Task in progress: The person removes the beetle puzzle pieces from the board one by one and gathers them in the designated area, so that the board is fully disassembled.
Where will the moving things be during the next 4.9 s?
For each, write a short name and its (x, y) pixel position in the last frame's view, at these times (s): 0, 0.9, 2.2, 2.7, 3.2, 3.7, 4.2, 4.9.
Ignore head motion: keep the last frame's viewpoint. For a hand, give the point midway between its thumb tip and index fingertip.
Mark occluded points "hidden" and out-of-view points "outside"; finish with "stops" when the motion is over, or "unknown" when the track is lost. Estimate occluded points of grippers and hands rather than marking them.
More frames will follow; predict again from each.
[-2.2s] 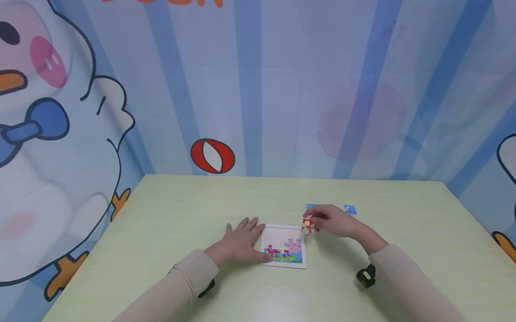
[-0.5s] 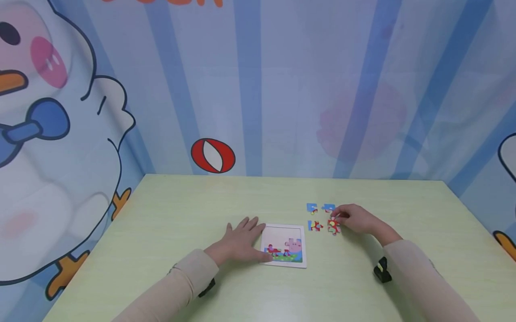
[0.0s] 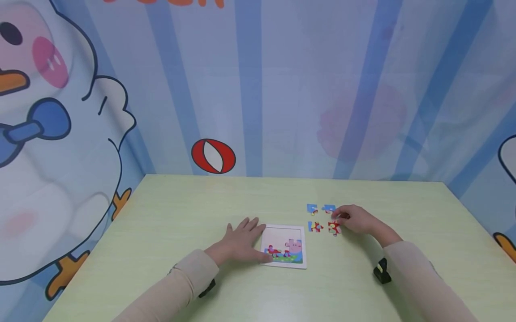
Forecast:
right hand: (328, 215) (311, 216) (290, 238) stops

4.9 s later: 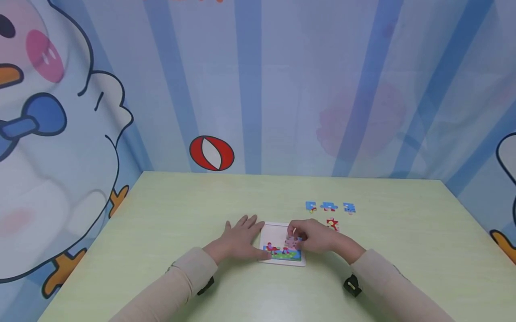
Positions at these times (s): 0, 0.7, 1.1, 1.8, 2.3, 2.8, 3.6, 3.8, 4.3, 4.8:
pink puzzle piece: (293, 241) (293, 241) (295, 238) (327, 222) (346, 216) (354, 223) (352, 224) stops
right hand: (289, 236) (290, 235) (292, 233) (321, 217) (337, 211) (346, 213) (345, 219) (345, 219) (345, 219) (338, 211)

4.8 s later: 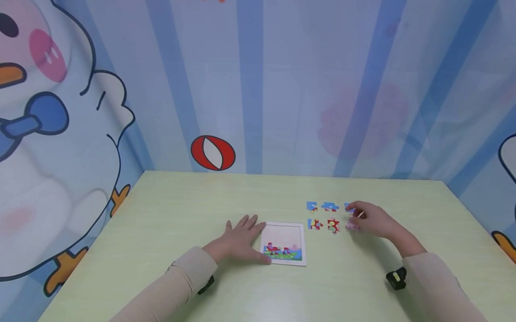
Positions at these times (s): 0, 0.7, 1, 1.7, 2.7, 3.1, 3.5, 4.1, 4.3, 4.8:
right hand: (339, 211) (311, 213) (300, 217) (276, 233) (271, 243) stops

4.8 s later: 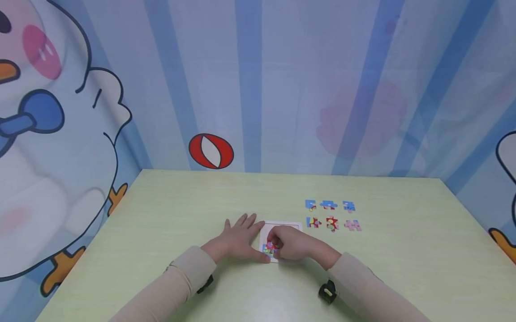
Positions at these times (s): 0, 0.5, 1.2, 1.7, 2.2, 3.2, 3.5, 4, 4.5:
magenta, green and blue corner puzzle piece: (269, 249) (269, 248) (271, 246) (295, 237) (316, 246) (317, 248) stops
right hand: (271, 242) (271, 241) (271, 234) (294, 227) (313, 234) (313, 237) (313, 237) (313, 237) (302, 233)

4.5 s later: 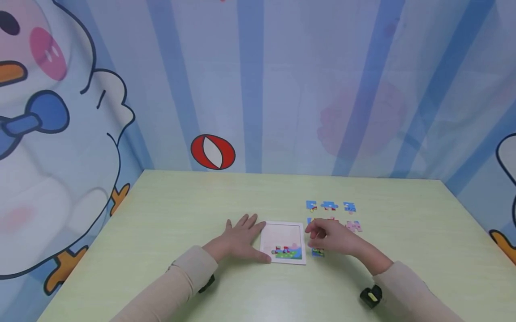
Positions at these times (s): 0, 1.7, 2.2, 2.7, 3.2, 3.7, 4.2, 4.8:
green, blue and red edge puzzle piece: (282, 253) (281, 253) (281, 252) (280, 252) (280, 250) (301, 242) (329, 245) (338, 250)
right hand: (303, 233) (280, 246) (279, 246) (279, 244) (282, 237) (301, 232) (325, 234) (333, 238)

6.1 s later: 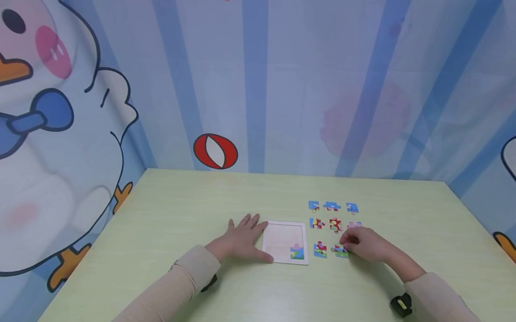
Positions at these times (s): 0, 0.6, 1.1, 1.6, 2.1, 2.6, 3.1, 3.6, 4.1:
blue-green corner puzzle piece with pink tab: (298, 253) (298, 253) (298, 253) (298, 253) (298, 253) (297, 252) (297, 252) (307, 249) (342, 245)
right hand: (335, 239) (320, 227) (302, 230) (292, 240) (291, 247) (292, 247) (293, 241) (302, 237) (332, 234)

